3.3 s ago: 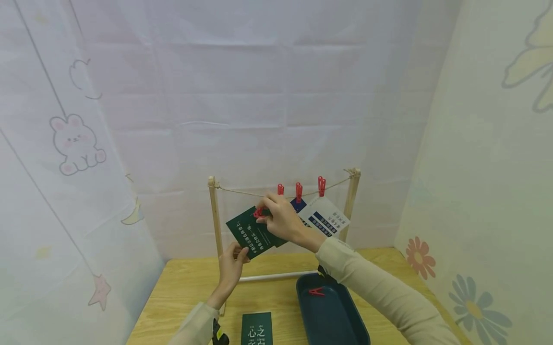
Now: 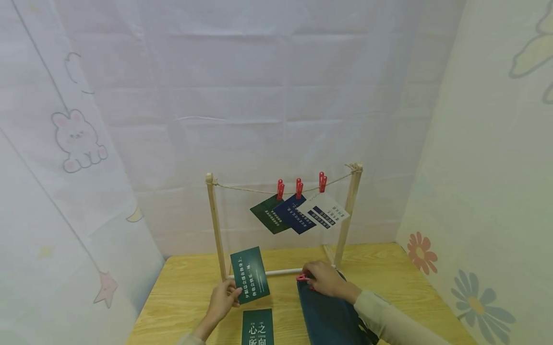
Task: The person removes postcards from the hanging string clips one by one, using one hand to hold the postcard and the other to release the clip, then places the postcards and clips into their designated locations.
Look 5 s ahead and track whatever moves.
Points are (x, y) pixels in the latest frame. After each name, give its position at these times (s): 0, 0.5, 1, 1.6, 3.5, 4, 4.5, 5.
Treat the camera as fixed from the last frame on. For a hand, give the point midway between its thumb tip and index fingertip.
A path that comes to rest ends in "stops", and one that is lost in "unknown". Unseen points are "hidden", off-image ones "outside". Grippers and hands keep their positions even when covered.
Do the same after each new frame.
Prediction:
teal-green postcard: (250, 275) (252, 278) (253, 286) (253, 301) hidden hidden (259, 326) (259, 326)
red clip: (302, 279) (308, 285) (314, 291) (316, 299) stops
left hand: (246, 291) (249, 294) (246, 304) (244, 316) unknown
right hand: (311, 279) (316, 287) (325, 293) (328, 301) (327, 301) (327, 301) (325, 299) (322, 284)

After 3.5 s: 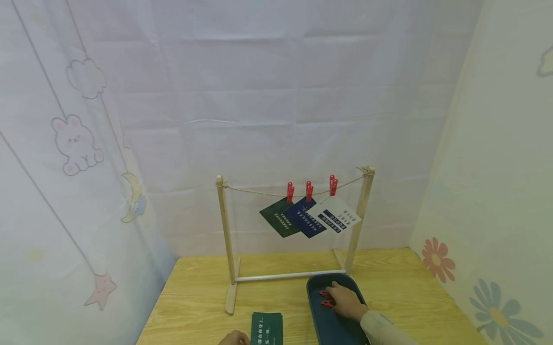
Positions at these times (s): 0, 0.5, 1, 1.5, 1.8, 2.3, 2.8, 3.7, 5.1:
dark green postcard: (279, 218) (279, 218) (279, 218) (279, 218) (279, 218) (279, 218) (279, 218) (279, 218) (284, 228)
right hand: (338, 307) (337, 307) (336, 304) (333, 289) (333, 281) (321, 259) (309, 239) (287, 197) (293, 191)

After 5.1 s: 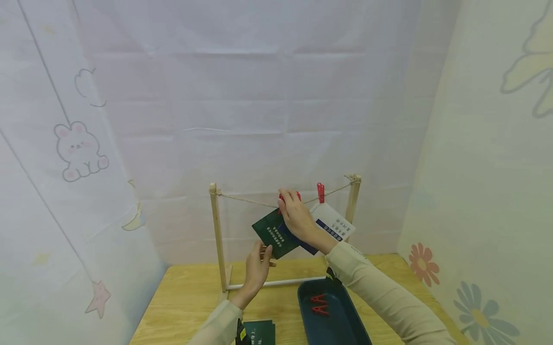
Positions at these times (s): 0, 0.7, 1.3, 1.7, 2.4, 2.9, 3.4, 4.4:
red clip: (282, 198) (282, 204) (281, 208) (281, 209) (282, 210) (283, 207) (284, 203) (289, 223)
right hand: (284, 196) (284, 200) (284, 204) (286, 204) (288, 203) (291, 200) (293, 196) (295, 221)

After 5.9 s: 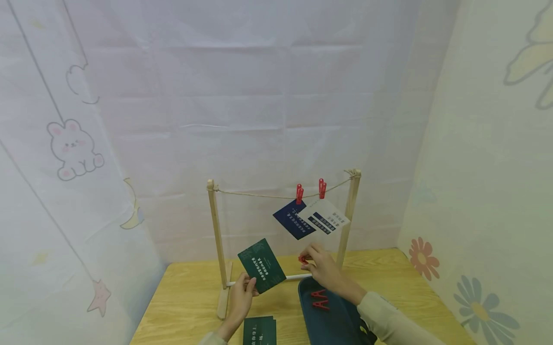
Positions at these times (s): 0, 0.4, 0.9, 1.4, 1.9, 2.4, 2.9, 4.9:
dark green postcard: (262, 265) (257, 269) (249, 271) (247, 273) (247, 279) (251, 286) (252, 297) hidden
red clip: (304, 260) (305, 266) (310, 275) (312, 285) (315, 291) (316, 299) (317, 304) (323, 318)
left hand: (260, 282) (255, 284) (247, 287) (244, 289) (243, 295) (246, 298) (246, 311) unknown
right hand: (306, 264) (309, 271) (314, 276) (320, 287) (324, 293) (325, 299) (327, 307) (336, 322)

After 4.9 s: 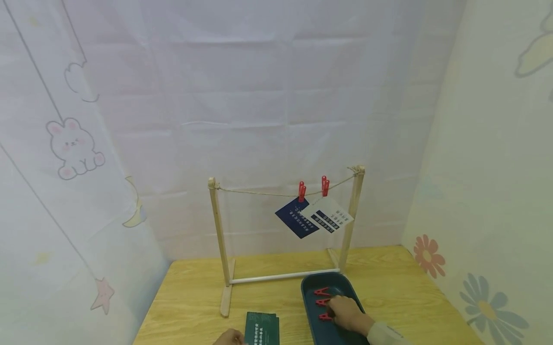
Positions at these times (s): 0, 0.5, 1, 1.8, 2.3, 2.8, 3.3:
right hand: (339, 320) (338, 318) (337, 315) (333, 264) (321, 219) (306, 194) (305, 187)

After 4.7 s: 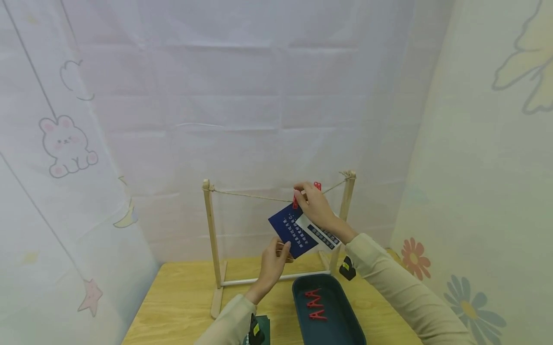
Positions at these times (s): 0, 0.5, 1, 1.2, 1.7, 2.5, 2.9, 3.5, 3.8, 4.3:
red clip: (296, 200) (296, 201) (296, 202) (296, 203) (297, 203) (301, 196) (302, 195) (300, 202) (300, 210) (305, 223)
right hand: (300, 191) (300, 192) (301, 195) (301, 195) (302, 196) (308, 188) (310, 187) (307, 195) (307, 205) (311, 218)

